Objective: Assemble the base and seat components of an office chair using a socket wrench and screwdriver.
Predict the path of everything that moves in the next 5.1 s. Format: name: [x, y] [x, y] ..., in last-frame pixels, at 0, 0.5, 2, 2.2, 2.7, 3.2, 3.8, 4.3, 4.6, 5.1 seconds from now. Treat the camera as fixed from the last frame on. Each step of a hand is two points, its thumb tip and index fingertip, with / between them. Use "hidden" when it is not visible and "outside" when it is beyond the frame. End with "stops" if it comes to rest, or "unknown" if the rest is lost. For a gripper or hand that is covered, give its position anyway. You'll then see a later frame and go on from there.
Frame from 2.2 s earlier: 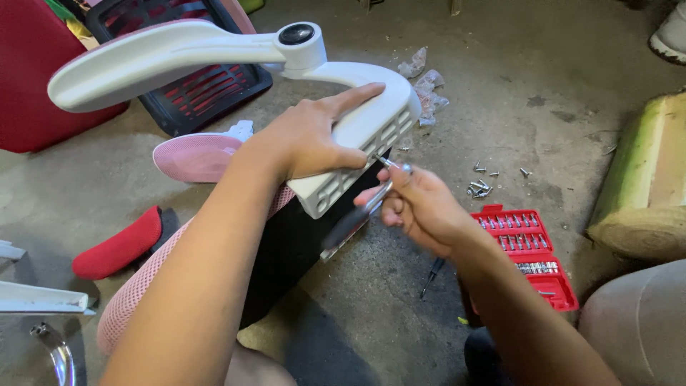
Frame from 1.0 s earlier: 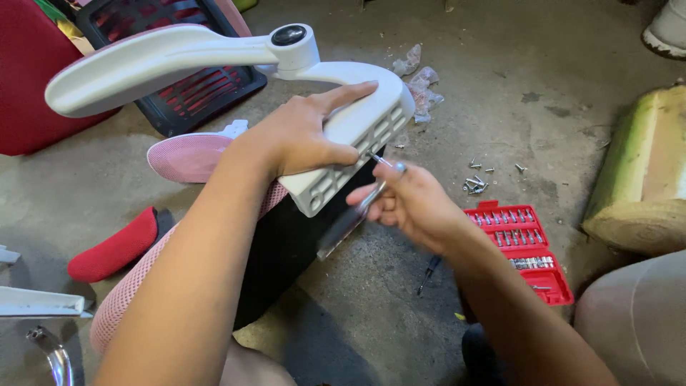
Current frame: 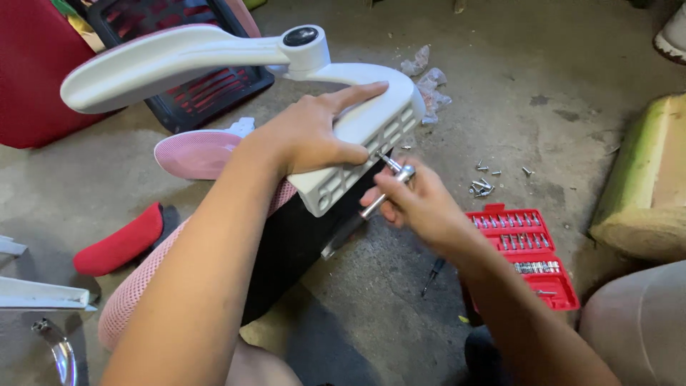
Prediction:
ratchet wrench with red and black handle: [370, 209] [375, 211] [400, 168] [412, 180] [382, 241] [291, 291] [259, 301] [281, 346] [257, 322] [271, 383]
white chair armrest: [318, 74] [318, 77] [332, 72] [346, 75] [398, 103] [410, 171] [390, 199] [409, 232] [404, 232] [383, 271]
pink seat cushion with black underside: [277, 247] [277, 248] [258, 239] [265, 245] [248, 221] [227, 226] [217, 248] [218, 263] [217, 253] [222, 251]
left hand: [360, 160]/[384, 85] [362, 165]/[385, 88] [412, 169]/[406, 188] [435, 167]/[408, 199] [363, 232]/[392, 256] [283, 271]/[292, 275] [234, 263]/[270, 288] [225, 278]/[260, 313] [246, 278]/[276, 301] [231, 280]/[266, 317]
right hand: [382, 178]/[382, 177] [383, 173]/[385, 165] [452, 109]/[448, 64] [410, 153]/[378, 95] [377, 202]/[402, 129] [328, 256]/[290, 158] [270, 266]/[248, 174] [290, 275]/[282, 186] [288, 280]/[283, 187] [292, 267]/[302, 190]

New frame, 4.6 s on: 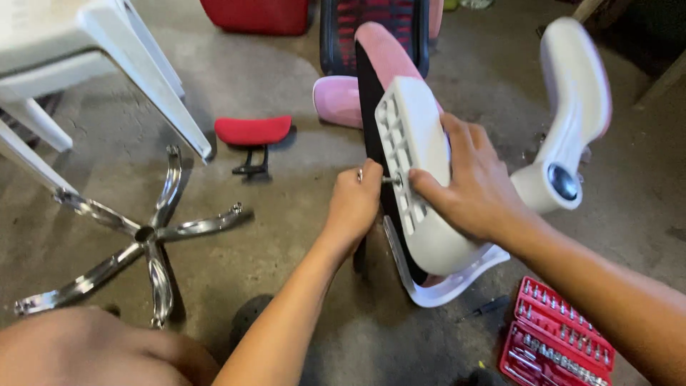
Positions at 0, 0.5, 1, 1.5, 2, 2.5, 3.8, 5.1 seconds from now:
ratchet wrench with red and black handle: [360, 204] [369, 231] [385, 205] [380, 228] [380, 210] [344, 188] [396, 229] [400, 237]
white chair armrest: [520, 193] [476, 221] [464, 219] [462, 226] [450, 225] [506, 215] [532, 193] [552, 209]
pink seat cushion with black underside: [377, 134] [379, 135] [374, 128] [384, 91] [393, 89] [387, 136] stops
left hand: [376, 168]/[378, 200] [392, 146]/[392, 187] [426, 185]/[415, 173] [411, 204]/[395, 180] [405, 209]/[400, 195] [390, 180]/[379, 162] [411, 166]/[426, 170] [436, 161]/[445, 171]
right hand: [415, 177]/[447, 116] [420, 172]/[452, 130] [435, 176]/[427, 147] [421, 181]/[431, 151] [450, 305]/[463, 181] [470, 308]/[484, 144] [511, 288]/[526, 129] [533, 310]/[549, 142]

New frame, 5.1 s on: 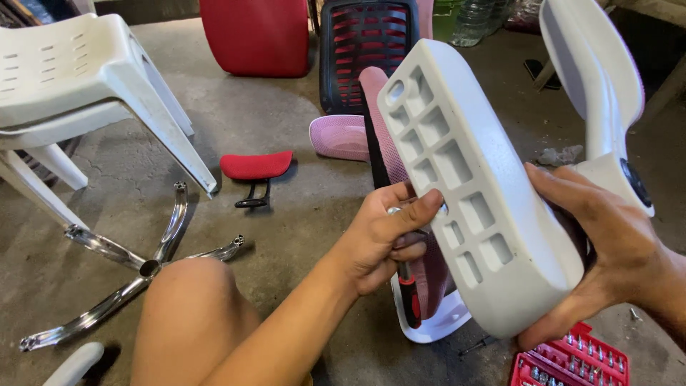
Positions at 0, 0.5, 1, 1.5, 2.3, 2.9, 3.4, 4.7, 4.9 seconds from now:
ratchet wrench with red and black handle: [403, 265] [442, 290] [459, 323] [413, 294] [324, 238] [341, 231] [343, 186] [329, 209] [352, 204]
white chair armrest: [541, 236] [592, 187] [582, 231] [601, 251] [597, 196] stops
white chair armrest: [434, 328] [434, 328] [434, 328] [434, 328] [416, 274] [405, 276] [411, 264] [528, 270] [519, 247]
pink seat cushion with black underside: [386, 166] [386, 166] [386, 166] [386, 166] [418, 184] [417, 186] [425, 180] [447, 206] [440, 202]
left hand: [433, 194]/[442, 201] [513, 250]/[515, 256] [503, 336]/[486, 329] [476, 339]/[472, 341] [357, 183]/[357, 191] [382, 184]/[376, 183] [421, 233]/[444, 185] [379, 172]/[355, 142] [417, 174]/[403, 130]
right hand: [535, 334]/[535, 173] [560, 238]/[589, 138] [547, 259]/[564, 211] [559, 266]/[586, 230] [413, 236]/[423, 162] [438, 228]/[460, 165] [472, 364]/[466, 311] [472, 169]/[497, 166] [458, 158]/[484, 158]

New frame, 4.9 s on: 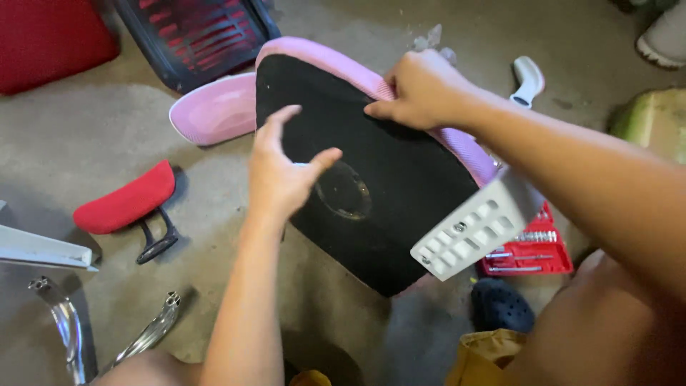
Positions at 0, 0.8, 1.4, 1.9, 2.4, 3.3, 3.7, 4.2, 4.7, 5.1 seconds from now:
ratchet wrench with red and black handle: [282, 231] [432, 160] [385, 282] [368, 267] [361, 230] [387, 278] [389, 277] [391, 276] [368, 222] [425, 234]
white chair armrest: [502, 209] [506, 207] [454, 146] [453, 162] [456, 163] [455, 168] [457, 166] [459, 166] [458, 159] [459, 158]
pink seat cushion with black underside: [370, 166] [370, 177] [337, 175] [334, 181] [337, 181] [340, 183] [338, 181] [342, 183] [343, 186] [348, 185]
left hand: [339, 157]/[295, 108] [474, 160]/[473, 110] [364, 232]/[353, 216] [355, 181]/[348, 192] [361, 189]/[342, 190] [372, 191]/[349, 186] [385, 186]/[374, 187] [388, 208]/[366, 198] [386, 238]/[332, 190] [498, 289]/[443, 223]
right hand: [373, 114]/[397, 101] [519, 198]/[519, 166] [433, 87]/[436, 97] [433, 94]/[443, 115] [438, 96]/[446, 116] [435, 99]/[442, 113] [442, 110]/[448, 119] [438, 102]/[446, 116] [441, 85]/[448, 99] [451, 78]/[459, 103]

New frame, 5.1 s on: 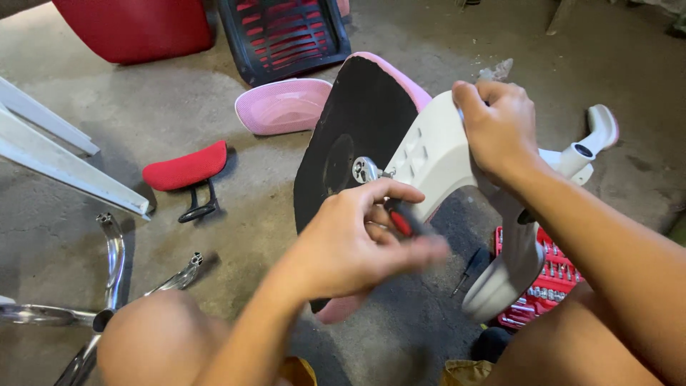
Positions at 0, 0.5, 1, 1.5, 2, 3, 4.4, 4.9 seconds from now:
ratchet wrench with red and black handle: [391, 206] [364, 140] [352, 209] [385, 137] [348, 181] [348, 179] [354, 183] [363, 213]
white chair armrest: [466, 166] [456, 186] [474, 174] [456, 188] [462, 188] [465, 193] [468, 181] [468, 178]
left hand: [436, 259]/[415, 204] [407, 91]/[386, 72] [350, 193]/[341, 254] [426, 152]/[421, 177] [353, 153]/[344, 175] [344, 134]/[350, 158] [351, 156]/[341, 179] [390, 238]/[356, 237]
right hand: [459, 87]/[469, 113] [455, 110]/[463, 127] [470, 97]/[477, 121] [455, 107]/[462, 129] [463, 113]/[469, 133] [465, 117]/[469, 137] [469, 105]/[476, 128] [472, 102]/[478, 126]

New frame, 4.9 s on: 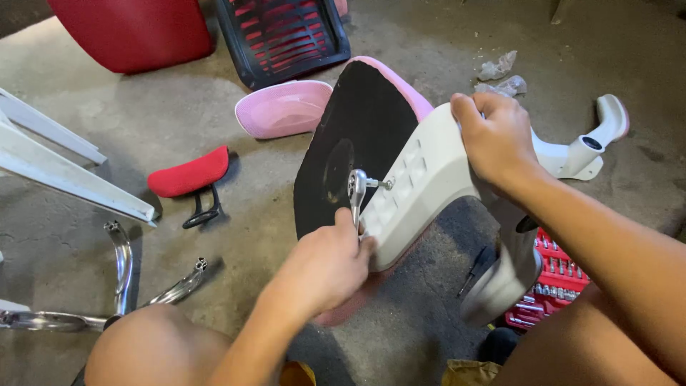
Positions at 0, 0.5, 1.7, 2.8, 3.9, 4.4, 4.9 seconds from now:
ratchet wrench with red and black handle: [355, 214] [343, 192] [343, 196] [347, 217] [360, 243] [377, 202] [442, 193]
white chair armrest: [459, 177] [452, 186] [455, 185] [456, 190] [461, 188] [481, 199] [502, 175]
left hand: [381, 238]/[350, 239] [336, 197]/[343, 187] [327, 231]/[332, 210] [365, 196]/[364, 177] [376, 180]/[371, 186] [406, 220]/[393, 191] [421, 146]/[429, 167]
right hand: [459, 101]/[468, 125] [450, 112]/[458, 131] [453, 109]/[460, 129] [456, 114]/[464, 138] [460, 111]/[467, 132] [479, 132]/[491, 157] [505, 106]/[502, 122]

